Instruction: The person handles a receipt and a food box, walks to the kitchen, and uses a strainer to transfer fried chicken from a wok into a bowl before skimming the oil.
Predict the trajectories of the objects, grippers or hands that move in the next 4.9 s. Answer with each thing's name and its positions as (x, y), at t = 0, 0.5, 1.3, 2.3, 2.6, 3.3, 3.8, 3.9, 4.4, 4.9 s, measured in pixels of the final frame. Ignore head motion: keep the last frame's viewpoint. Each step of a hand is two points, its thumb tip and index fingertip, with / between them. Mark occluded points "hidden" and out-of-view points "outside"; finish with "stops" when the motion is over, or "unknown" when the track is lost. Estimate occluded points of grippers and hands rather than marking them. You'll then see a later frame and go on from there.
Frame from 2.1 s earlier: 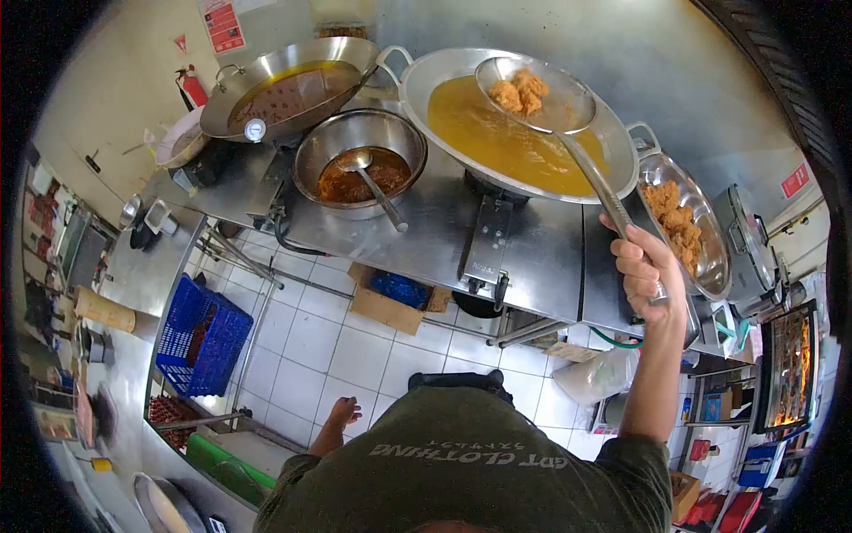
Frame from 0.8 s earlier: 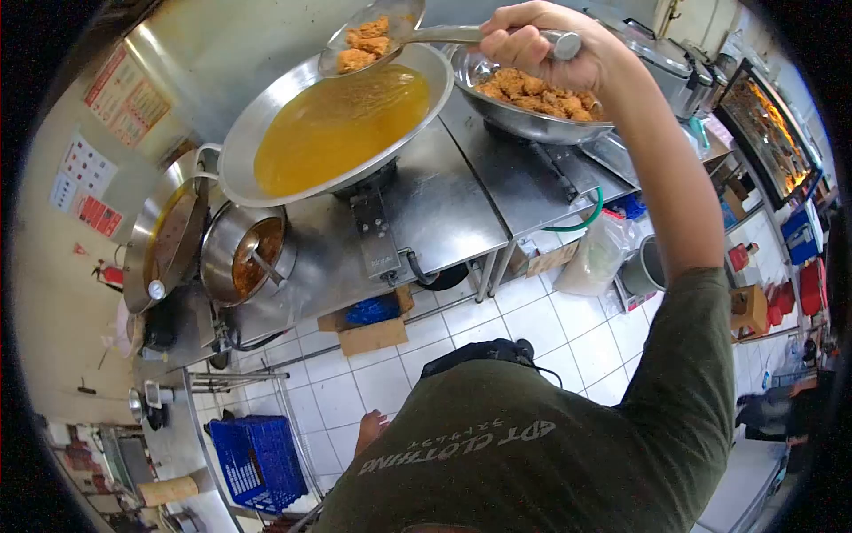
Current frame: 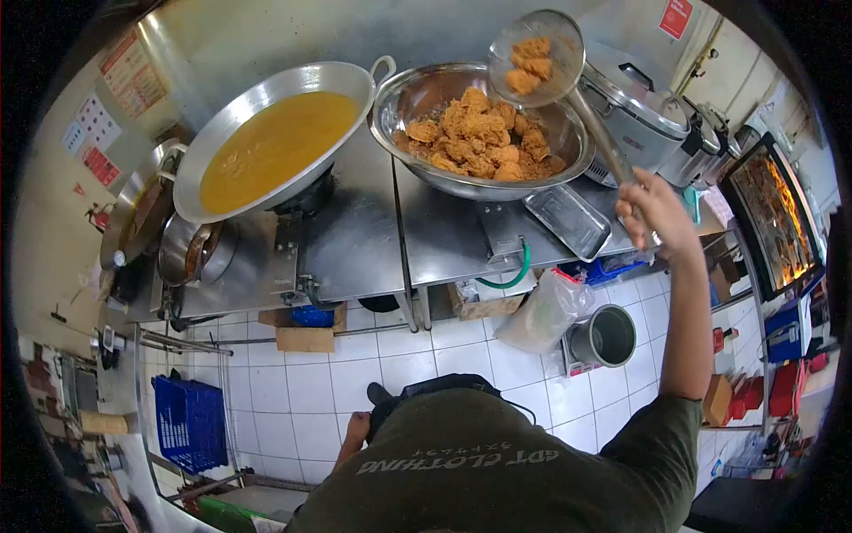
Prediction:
large skimmer with thick steel handle: (541, 64) (549, 92) (546, 93) (166, 197) (175, 200) (194, 236) (196, 247) stops
left hand: (367, 411)/(366, 416) (372, 410)/(372, 416) (379, 432)/(379, 437) (317, 467)/(321, 469) (299, 465)/(304, 466) (306, 483)/(314, 486) (273, 463)/(280, 468) (266, 452)/(272, 457) (100, 357)/(98, 356) (79, 304)/(73, 291)
right hand: (623, 190)/(622, 190) (642, 249)/(640, 223) (626, 220)/(614, 217) (221, 347)/(214, 322) (240, 346)/(230, 326) (223, 316)/(214, 294) (219, 329)/(233, 311) (271, 344)/(279, 338) (266, 369)/(273, 373) (230, 429)/(236, 426)

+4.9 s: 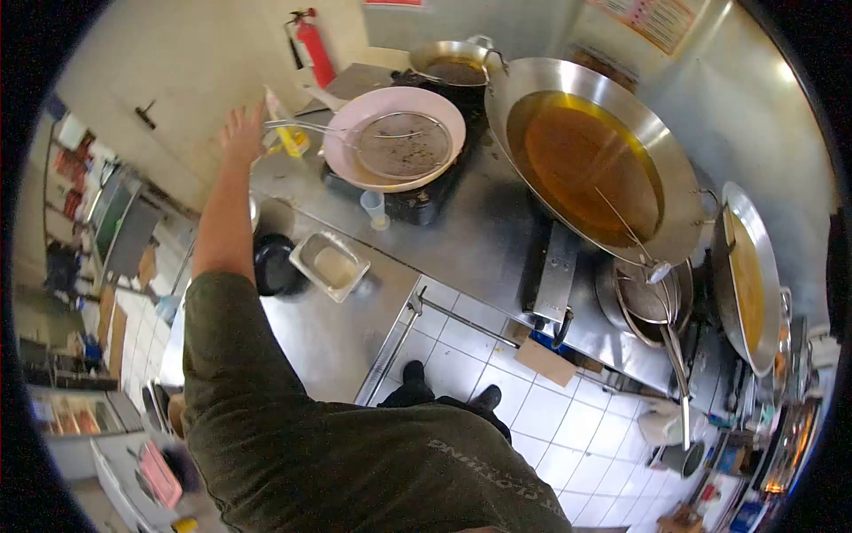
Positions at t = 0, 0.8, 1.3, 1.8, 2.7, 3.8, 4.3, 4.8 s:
fine mesh strainer with wire handle: (398, 144) (388, 27) (716, 217) (780, 257) (739, 270) (736, 273) (780, 295) (756, 291)
left hand: (257, 141)/(258, 106) (217, 122)/(216, 123) (661, 400)/(658, 381) (654, 473)/(653, 466) (485, 446)/(480, 444) (483, 434)/(479, 432) (486, 427)/(482, 427) (479, 440)/(481, 442)
right hand: (508, 467)/(508, 461) (479, 420)/(478, 415) (671, 385)/(657, 376) (789, 374)/(791, 367) (772, 352)/(770, 343) (773, 385)/(769, 378) (784, 366)/(785, 360) (773, 362)/(772, 358)

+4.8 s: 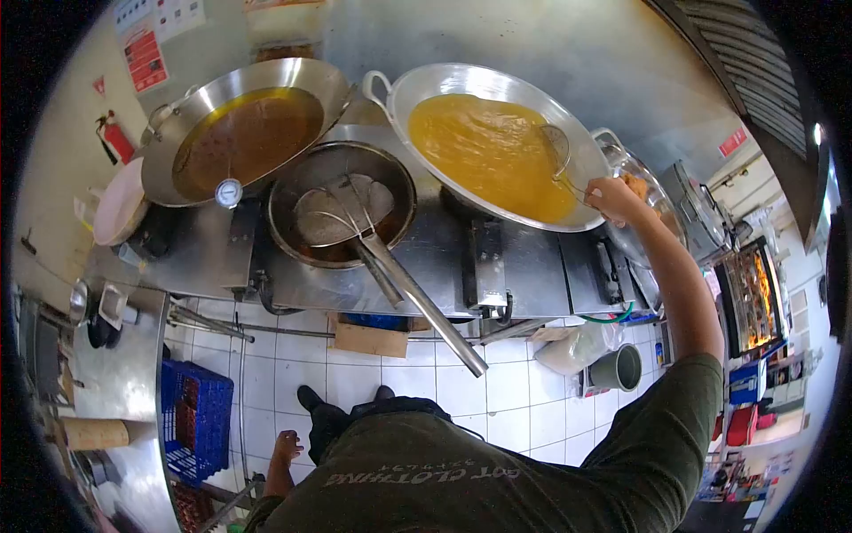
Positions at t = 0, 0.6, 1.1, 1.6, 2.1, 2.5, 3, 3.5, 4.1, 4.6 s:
fine mesh strainer with wire handle: (550, 151) (452, 138) (406, 134) (416, 134) (420, 133) (429, 126) (363, 166) (362, 174) (375, 135) (584, 121)
left hand: (290, 431)/(295, 433) (276, 424)/(279, 427) (253, 385)/(252, 387) (238, 401)/(243, 405) (226, 391)/(232, 394) (215, 404)/(218, 406) (243, 407)/(248, 409) (253, 417)/(260, 420) (260, 391)/(265, 393) (288, 406)/(291, 407)
right hand: (591, 201)/(589, 198) (532, 194)/(533, 194) (476, 225)/(480, 221) (466, 232)/(468, 235) (456, 259)/(463, 255) (428, 281)/(443, 267) (365, 344)/(372, 324) (385, 335)/(390, 303) (420, 360)/(428, 308) (626, 199)/(624, 193)

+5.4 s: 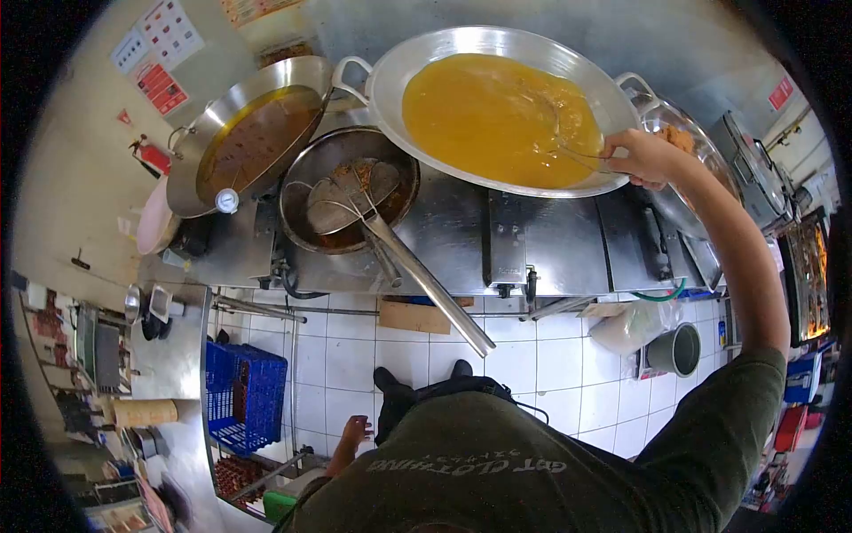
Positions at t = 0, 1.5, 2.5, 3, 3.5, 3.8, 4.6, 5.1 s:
fine mesh strainer with wire handle: (537, 117) (617, 78) (431, 129) (389, 132) (352, 141) (349, 139) (374, 138) (399, 157)
left hand: (364, 417)/(368, 417) (373, 404)/(375, 403) (347, 412)/(350, 411) (295, 408)/(301, 406) (314, 401)/(317, 402) (307, 438)/(314, 443) (317, 437)/(320, 436) (365, 452)/(364, 448)
right hand: (613, 168)/(613, 164) (677, 141)/(676, 136) (543, 177)/(542, 172) (496, 208)/(498, 202) (451, 212)/(456, 224) (444, 226)/(449, 227) (477, 240)/(477, 230) (492, 266)/(495, 246)

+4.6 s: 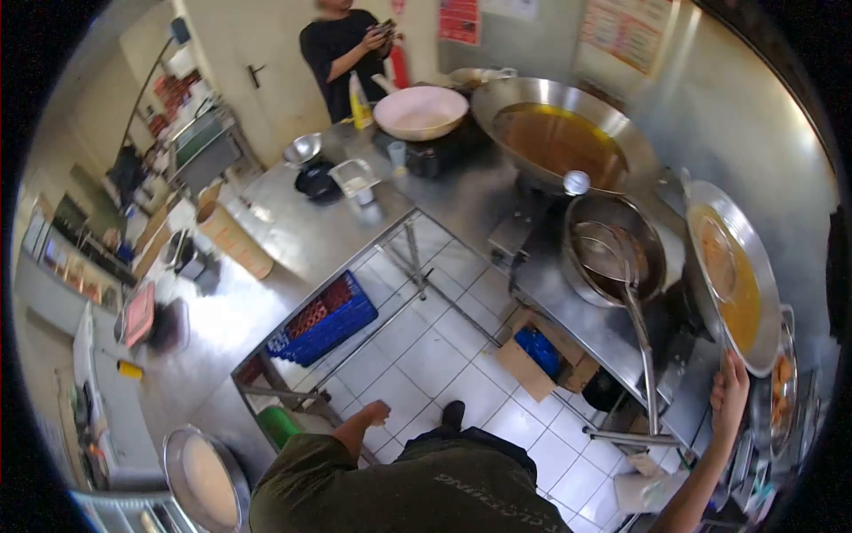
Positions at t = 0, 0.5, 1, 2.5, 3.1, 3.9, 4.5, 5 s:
fine mesh strainer with wire handle: (718, 261) (734, 289) (700, 224) (677, 214) (783, 266) (752, 289) (740, 287) (747, 279)
left hand: (391, 407)/(391, 407) (421, 449)/(421, 446) (415, 387)/(412, 388) (374, 372)/(372, 373) (432, 383)/(431, 385) (452, 435)/(452, 439) (469, 419)/(466, 421) (436, 374)/(435, 375)
right hand: (731, 358)/(726, 353) (731, 376)/(730, 367) (689, 353)/(696, 343) (671, 390)/(684, 364) (799, 351)/(798, 335) (766, 344)/(767, 344) (760, 358)/(756, 359) (771, 365)/(766, 361)

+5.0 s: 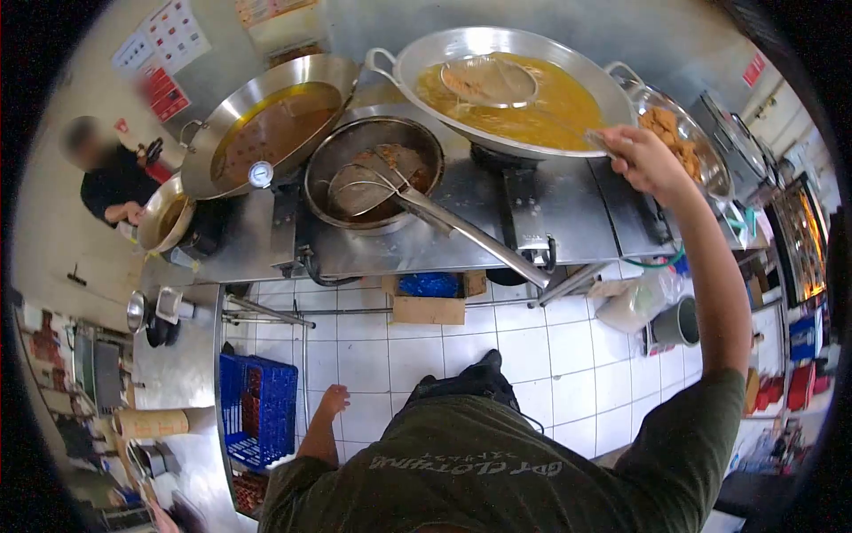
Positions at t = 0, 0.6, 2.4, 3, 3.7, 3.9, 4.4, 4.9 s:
fine mesh strainer with wire handle: (490, 83) (592, 69) (437, 108) (395, 97) (368, 154) (368, 142) (392, 143) (367, 44)
left hand: (343, 387)/(346, 387) (397, 433)/(399, 433) (321, 428)/(321, 426) (342, 454)/(342, 449) (326, 436)/(332, 436) (327, 445)/(332, 443) (330, 432)/(335, 427) (338, 412)/(343, 412)
right hand: (611, 135)/(601, 136) (644, 110)/(645, 109) (538, 182)/(535, 182) (490, 185)/(497, 164) (438, 262)/(442, 257) (445, 253)/(447, 233) (467, 279)/(463, 249) (521, 245)/(498, 188)

